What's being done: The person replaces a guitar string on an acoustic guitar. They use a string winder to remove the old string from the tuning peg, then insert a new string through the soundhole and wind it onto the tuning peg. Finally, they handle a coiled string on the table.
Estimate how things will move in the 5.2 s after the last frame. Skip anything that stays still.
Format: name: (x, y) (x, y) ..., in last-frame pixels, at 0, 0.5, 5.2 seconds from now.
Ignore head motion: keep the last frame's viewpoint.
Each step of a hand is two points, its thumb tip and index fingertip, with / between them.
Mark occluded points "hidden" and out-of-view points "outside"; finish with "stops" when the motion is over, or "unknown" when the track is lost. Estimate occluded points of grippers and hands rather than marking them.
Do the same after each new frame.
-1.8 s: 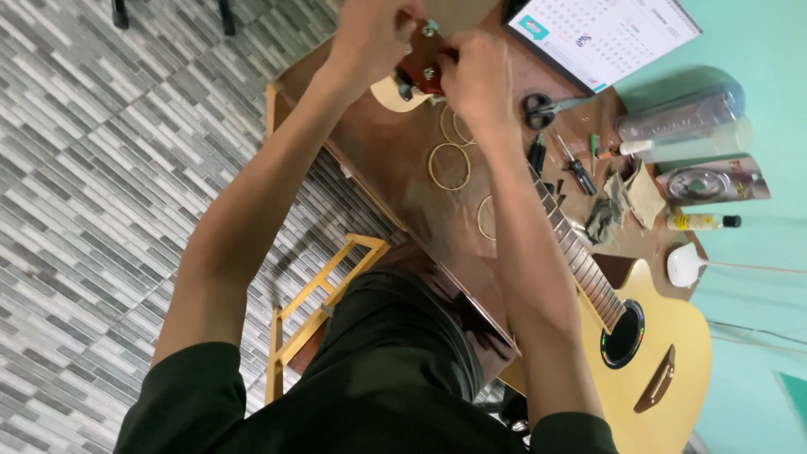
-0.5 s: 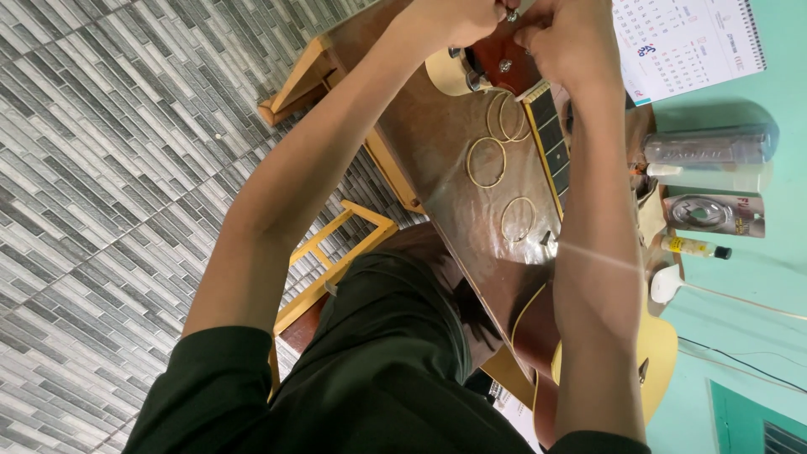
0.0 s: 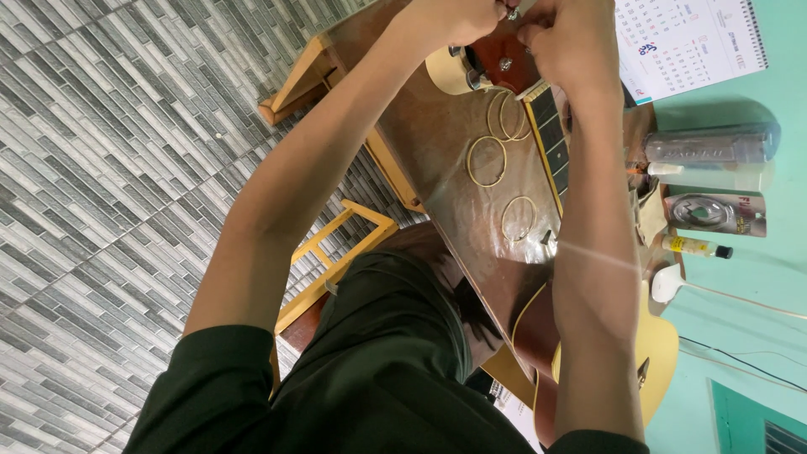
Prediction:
right hand: (528, 34)/(518, 32) (524, 32)/(517, 31) (656, 373)/(654, 378)

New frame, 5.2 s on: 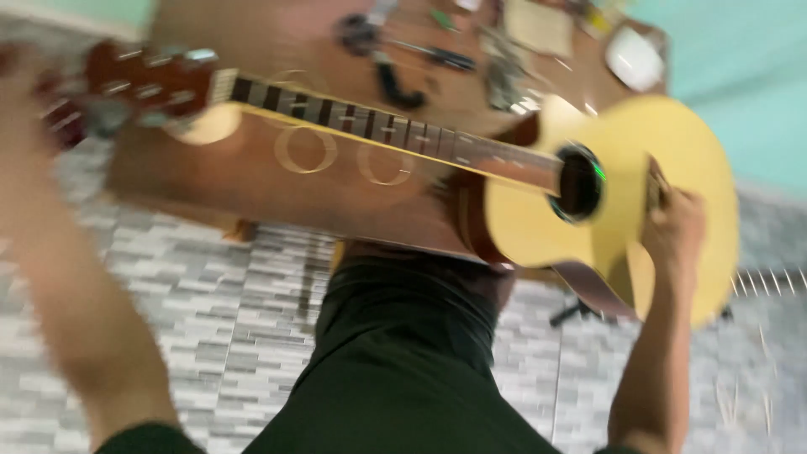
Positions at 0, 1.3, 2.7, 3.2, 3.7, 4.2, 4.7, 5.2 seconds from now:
roll of masking tape: (204, 121) (204, 121) (204, 121) (204, 121) (230, 122) (250, 131) (249, 140) (249, 140)
thin guitar string: hidden (349, 127) (389, 116) (380, 121) (382, 117) (380, 123) (377, 129) (362, 133)
left hand: (60, 57)/(55, 65) (159, 79)/(156, 99) (209, 27)/(192, 35) (128, 126)/(105, 107) (267, 137)/(191, 117) (287, 143)/(220, 129) (134, 90)/(127, 74) (135, 71)/(140, 66)
right hand: (651, 185)/(661, 189) (168, 90)/(166, 95) (232, 59)/(240, 64) (233, 58)/(234, 61) (228, 49)/(232, 50) (230, 64)/(236, 63) (190, 56)/(199, 63) (157, 77)/(171, 88)

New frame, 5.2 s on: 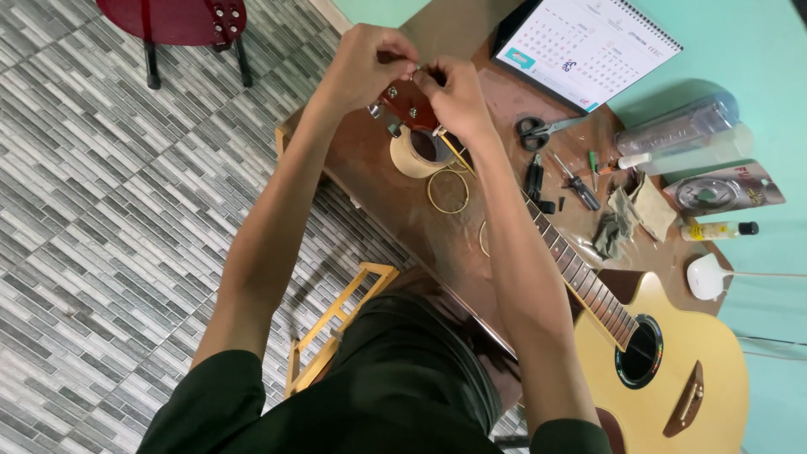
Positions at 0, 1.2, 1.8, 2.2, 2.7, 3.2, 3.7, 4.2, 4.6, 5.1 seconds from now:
thin guitar string: (541, 211) (527, 200) (527, 202) (527, 201) (528, 203) (527, 204) (533, 210) stops
left hand: (410, 63)/(418, 63) (386, 56)/(397, 60) (394, 68)/(405, 72) (407, 78)/(411, 71) (410, 75)/(410, 75) (404, 62)/(402, 76) (411, 57)/(406, 65) (407, 48)/(399, 57) (408, 31)/(401, 48) (410, 35)/(405, 46)
right hand: (413, 74)/(417, 87) (417, 88)/(417, 90) (419, 91)/(435, 86) (420, 91)/(444, 85) (420, 92)/(432, 98) (418, 81)/(416, 84) (416, 100)/(423, 101) (418, 95)/(415, 92) (462, 118)/(447, 107) (469, 132)/(458, 122)

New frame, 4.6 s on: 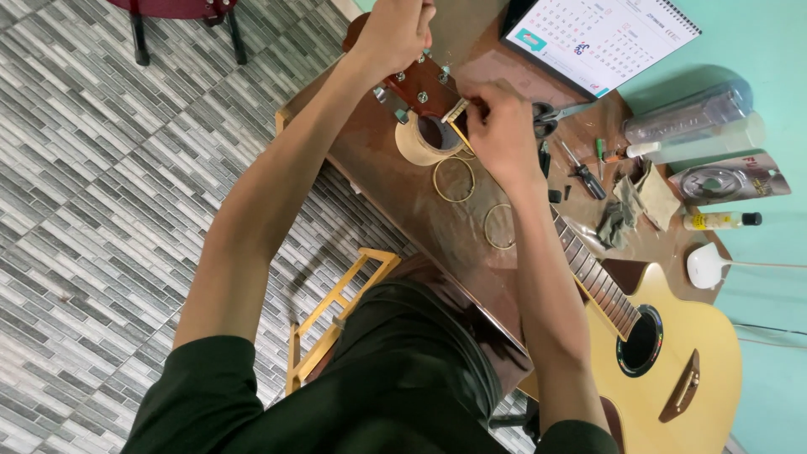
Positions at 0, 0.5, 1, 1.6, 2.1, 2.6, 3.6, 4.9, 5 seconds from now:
thin guitar string: (550, 204) (548, 201) (549, 201) (543, 223) (527, 215) (513, 208) (559, 220) (541, 208) (541, 207)
left hand: (421, 12)/(413, 31) (423, 16)/(418, 28) (433, 26)/(430, 28) (407, 36)/(406, 33) unknown
right hand: (478, 107)/(462, 96) (484, 122)/(473, 111) (485, 121)/(473, 110) (522, 234)/(519, 216) (684, 407)/(695, 406) (686, 388)/(684, 385) (495, 146)/(489, 135) (463, 117)/(450, 108) (455, 116)/(449, 107)

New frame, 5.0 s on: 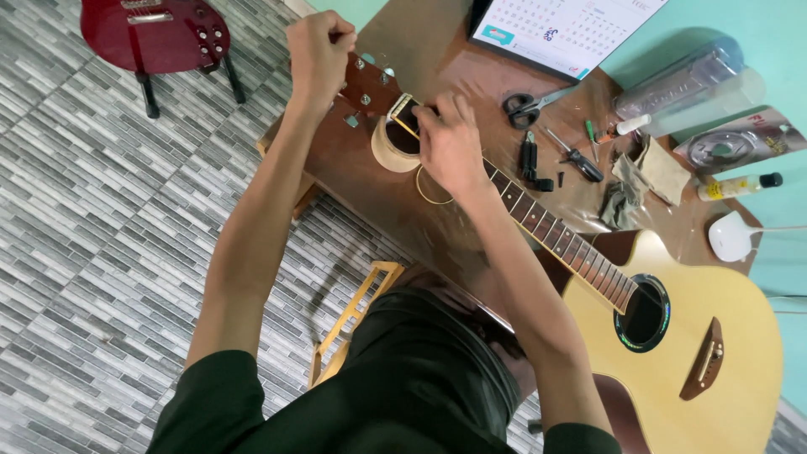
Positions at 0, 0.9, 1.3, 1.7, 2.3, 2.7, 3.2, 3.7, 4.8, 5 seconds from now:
roll of masking tape: (397, 145) (397, 145) (412, 143) (398, 136) (406, 149) (410, 153) (416, 158) stops
black string winder: (530, 161) (530, 161) (530, 161) (530, 161) (530, 161) (530, 161) (530, 161) (530, 161) (529, 158) (542, 114)
acoustic guitar: (612, 285) (612, 285) (621, 285) (627, 290) (617, 285) (616, 289) (600, 276) stops
thin guitar string: (526, 197) (536, 202) (549, 203) (552, 206) (541, 204) (540, 209) (541, 207) (542, 208) (526, 200) (525, 196)
left hand: (352, 32)/(358, 42) (383, 142)/(370, 138) (413, 140)/(397, 127) (425, 157)/(390, 147) (407, 135)/(384, 148) (425, 129)/(400, 146) (432, 107)/(407, 137) (426, 106)/(408, 138) (419, 112)/(394, 145) (420, 110)/(394, 146)
right hand: (425, 120)/(418, 112) (423, 146)/(415, 112) (433, 138)/(423, 106) (433, 143)/(425, 108) (429, 144)/(420, 108) (423, 149)/(416, 114) (423, 148)/(419, 109) (434, 159)/(435, 121) (522, 155)/(551, 153) (540, 106)/(549, 117)

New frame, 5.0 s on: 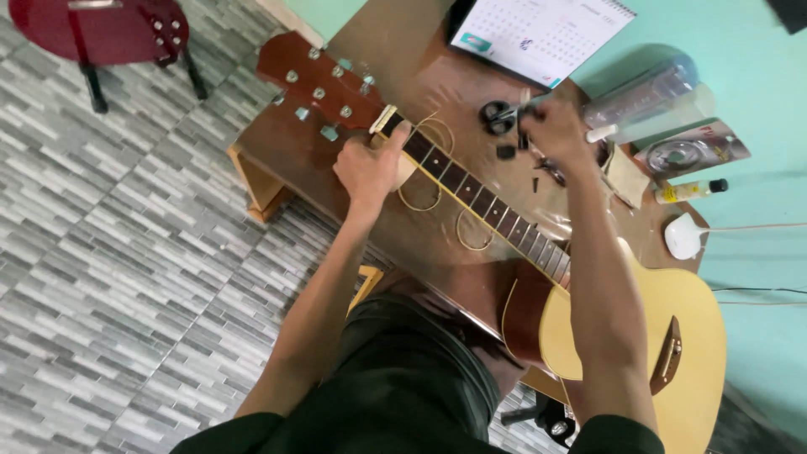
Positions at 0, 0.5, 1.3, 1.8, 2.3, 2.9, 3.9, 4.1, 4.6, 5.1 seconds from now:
black string winder: (521, 127) (371, 37) (374, 42) (337, 43) (362, 48) (343, 46) (334, 33) (362, 47) (374, 20) (358, 40)
thin guitar string: (509, 211) (462, 170) (476, 182) (456, 179) (482, 190) (475, 191) (475, 186) (480, 187) stops
left hand: (405, 124)/(378, 160) (400, 122)/(371, 156) (398, 120)/(365, 156) (395, 125)/(372, 163) (393, 123)/(359, 156) stops
right hand: (519, 120)/(529, 132) (378, 25)/outside (377, 36)/(380, 13) (329, 34)/(345, 20) (364, 46)/(365, 28) (343, 38)/(344, 28) (338, 27)/(336, 12) (365, 46)/(370, 34) (376, 10)/outside (364, 28)/(374, 14)

